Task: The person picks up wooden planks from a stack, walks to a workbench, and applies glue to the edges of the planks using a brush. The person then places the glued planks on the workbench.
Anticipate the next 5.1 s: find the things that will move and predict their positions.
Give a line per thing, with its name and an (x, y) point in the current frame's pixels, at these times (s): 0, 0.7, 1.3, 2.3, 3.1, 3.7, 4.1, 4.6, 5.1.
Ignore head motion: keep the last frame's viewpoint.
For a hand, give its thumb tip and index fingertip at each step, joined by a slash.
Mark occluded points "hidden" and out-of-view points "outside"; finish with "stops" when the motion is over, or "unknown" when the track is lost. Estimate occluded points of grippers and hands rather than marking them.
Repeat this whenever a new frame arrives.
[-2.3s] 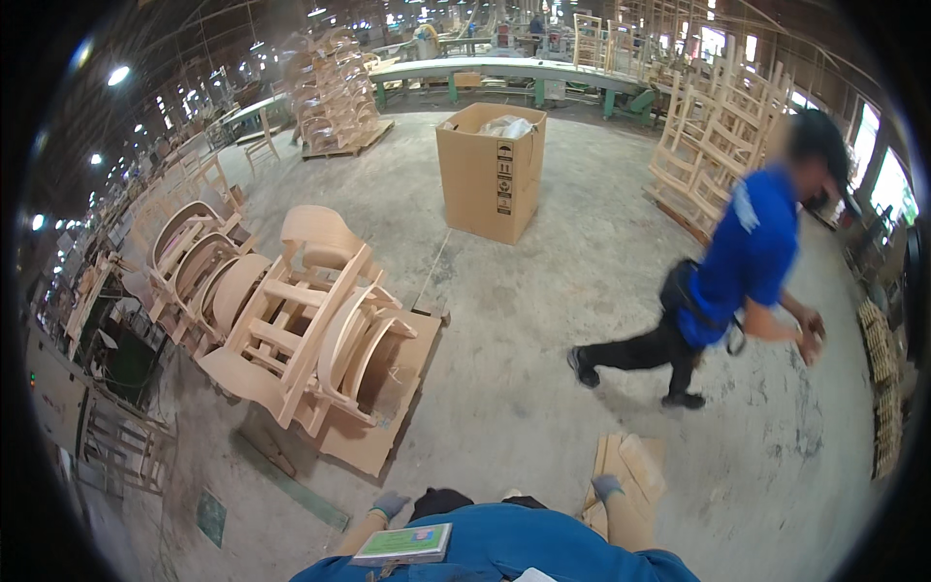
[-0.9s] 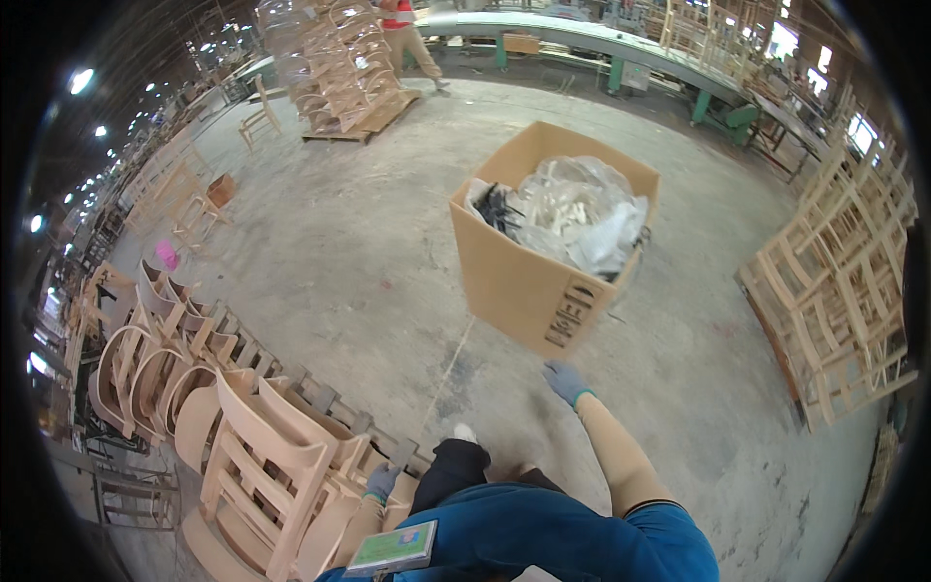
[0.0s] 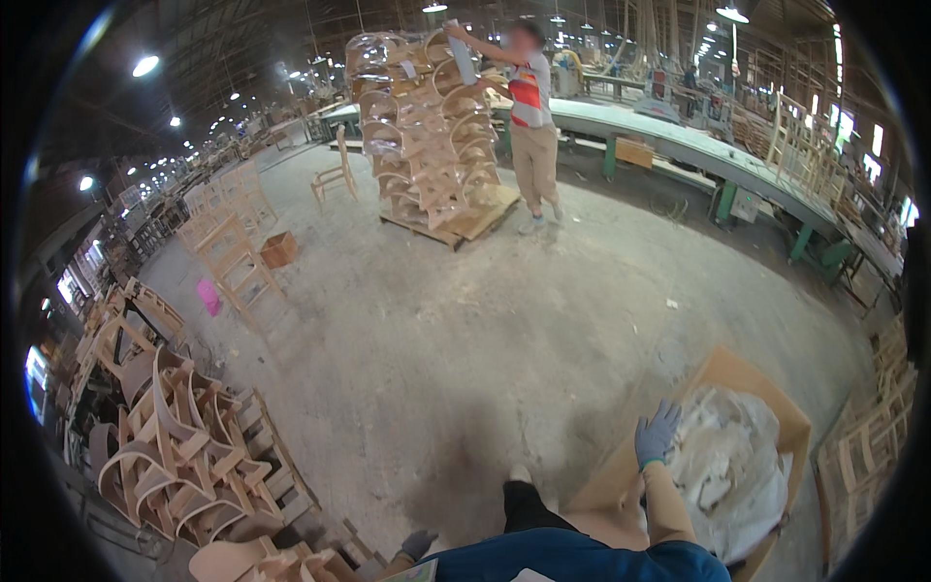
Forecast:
left hand: (441, 538)/(444, 533) (401, 406)/(400, 404) (397, 276)/(393, 281) (406, 229)/(398, 238) unknown
right hand: (641, 419)/(666, 401) (507, 352)/(515, 350) (500, 302)/(510, 307) (484, 252)/(492, 257) (496, 257)/(503, 263) (496, 254)/(503, 260) (498, 246)/(504, 252) (499, 253)/(505, 258) (499, 254)/(505, 260)

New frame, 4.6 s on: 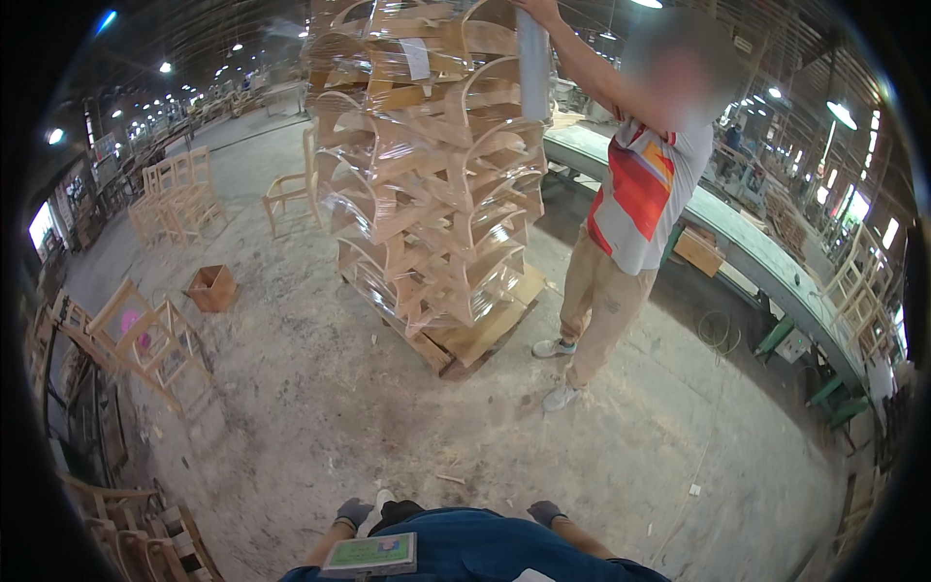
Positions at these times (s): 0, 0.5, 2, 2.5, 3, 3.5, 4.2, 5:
left hand: (380, 503)/(361, 497) (382, 502)/(362, 496) (387, 502)/(370, 495) (383, 501)/(366, 493) (382, 494)/(360, 490) (372, 495)/(351, 490) (380, 480)/(360, 461) (376, 394)/(369, 387)
right hand: (523, 512)/(527, 511) (521, 510)/(526, 511) (520, 507)/(532, 510) (518, 502)/(524, 502) (520, 505)/(528, 506) (513, 499)/(519, 500) (524, 510)/(530, 512) (483, 495)/(485, 498)

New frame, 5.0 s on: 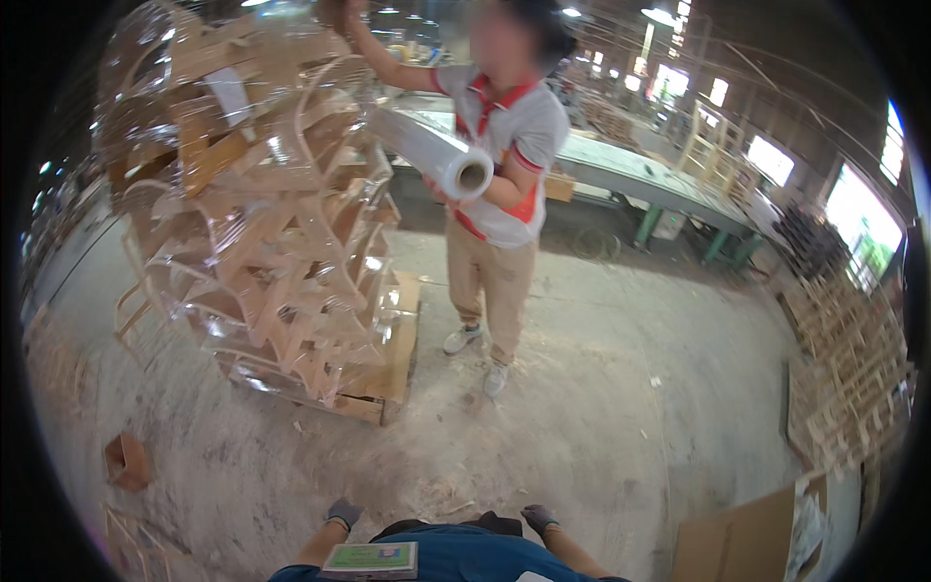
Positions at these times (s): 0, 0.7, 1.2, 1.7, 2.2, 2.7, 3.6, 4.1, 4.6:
left hand: (368, 502)/(351, 498) (424, 499)/(411, 487) (443, 514)/(431, 504) (587, 511)/(577, 492) (676, 508)/(675, 495) (731, 545)/(731, 534) outside unknown
right hand: (518, 511)/(519, 511) (545, 566)/(548, 569) (566, 562)/(564, 561) outside outside outside outside unknown

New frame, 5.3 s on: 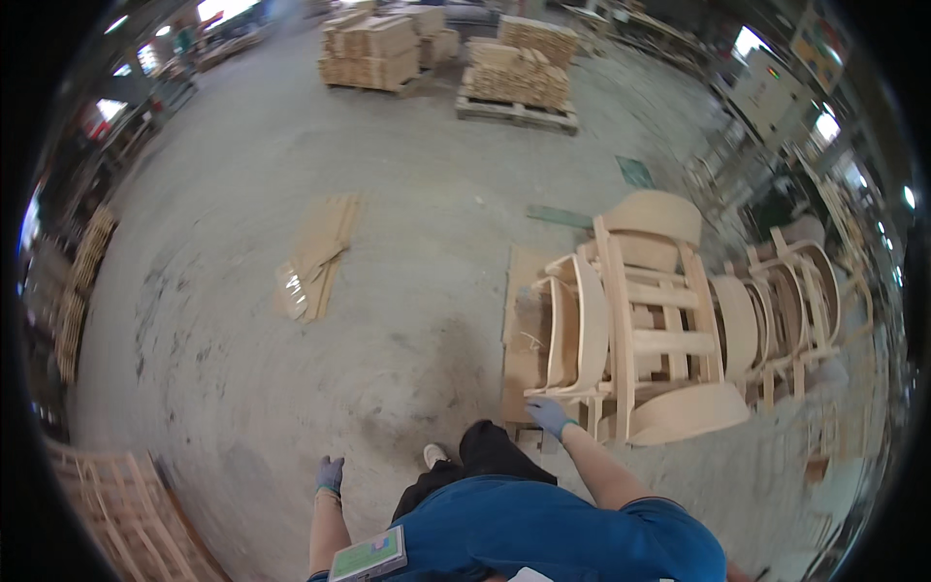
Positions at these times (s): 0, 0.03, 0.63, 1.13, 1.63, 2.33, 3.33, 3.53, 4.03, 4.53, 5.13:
left hand: (344, 457)/(326, 453) (345, 444)/(327, 440) (393, 293)/(378, 294) (388, 203)/(375, 211) (422, 110)/(414, 115) (389, 84)/(380, 92) (428, 23)/(428, 26) (437, 15)/(437, 18) (483, 10)/(485, 15) (504, 21)/(506, 27) (487, 17)/(490, 21)
right hand: (525, 407)/(525, 402) (520, 404)/(520, 400) (538, 321)/(542, 326) (494, 218)/(496, 224) (504, 159)/(507, 165) (468, 65)/(471, 69) (467, 43)/(469, 47) (474, 26)/(475, 29) (494, 26)/(490, 27) (506, 30)/(506, 34) (505, 31)/(506, 33)

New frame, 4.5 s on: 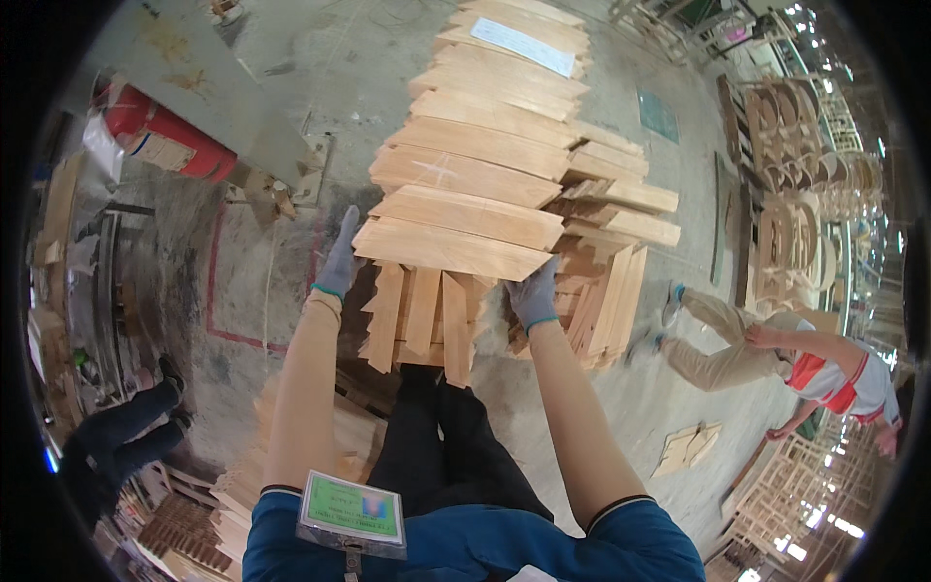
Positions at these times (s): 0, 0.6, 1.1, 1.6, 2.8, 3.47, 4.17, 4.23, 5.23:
bundle of wooden planks: (451, 249) (462, 298) (471, 314) (441, 301) (440, 338) (441, 328) (453, 341) (453, 349) (360, 367)
left hand: (349, 216)/(361, 210) (363, 309)/(370, 291) (382, 326)/(389, 307) (363, 277)/(370, 270) (375, 294)/(377, 292) (371, 307)/(379, 305) (437, 319)/(445, 304) (435, 333)/(440, 318) (313, 387)/(351, 365)
right hand: (554, 252)/(528, 245) (546, 253)/(521, 241) (539, 283)/(529, 274) (482, 303)/(490, 291) (524, 332)/(510, 323) (490, 339)/(468, 330) (473, 351)/(454, 339) (476, 357)/(457, 347) (390, 342)/(376, 314)

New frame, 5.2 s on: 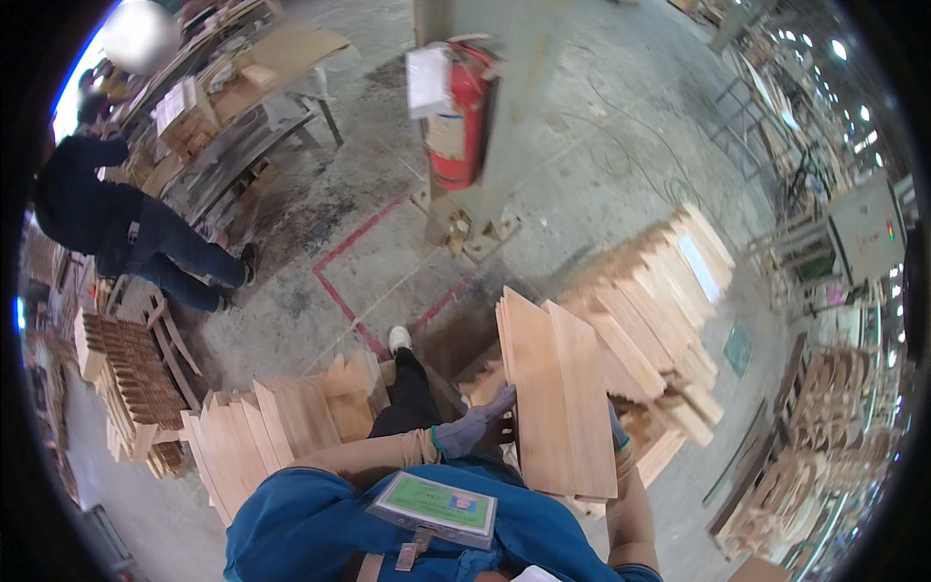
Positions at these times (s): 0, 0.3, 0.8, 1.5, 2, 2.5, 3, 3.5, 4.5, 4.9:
bundle of wooden planks: (557, 396) (466, 261) (340, 145) (289, 38) (271, 14) (284, 14) (282, 10) outside stops
left hand: (507, 388)/(524, 392) (428, 265)/(444, 274) (319, 172)/(337, 194) (271, 63)/(286, 72) (267, 44)/(282, 50) (281, 38)/(292, 43) (286, 34)/(280, 46) (275, 34)/(284, 33) (289, 25)/(289, 34) (290, 26)/(274, 35)
right hand: (585, 392)/(573, 373) (506, 275)/(499, 267) (409, 159)/(406, 161) (325, 50)/(322, 56) (293, 16)/(294, 21) (306, 18)/(304, 25) (305, 21)/(305, 28) (298, 7)/(299, 11) (298, 23)/(302, 29) (308, 18)/(310, 22)

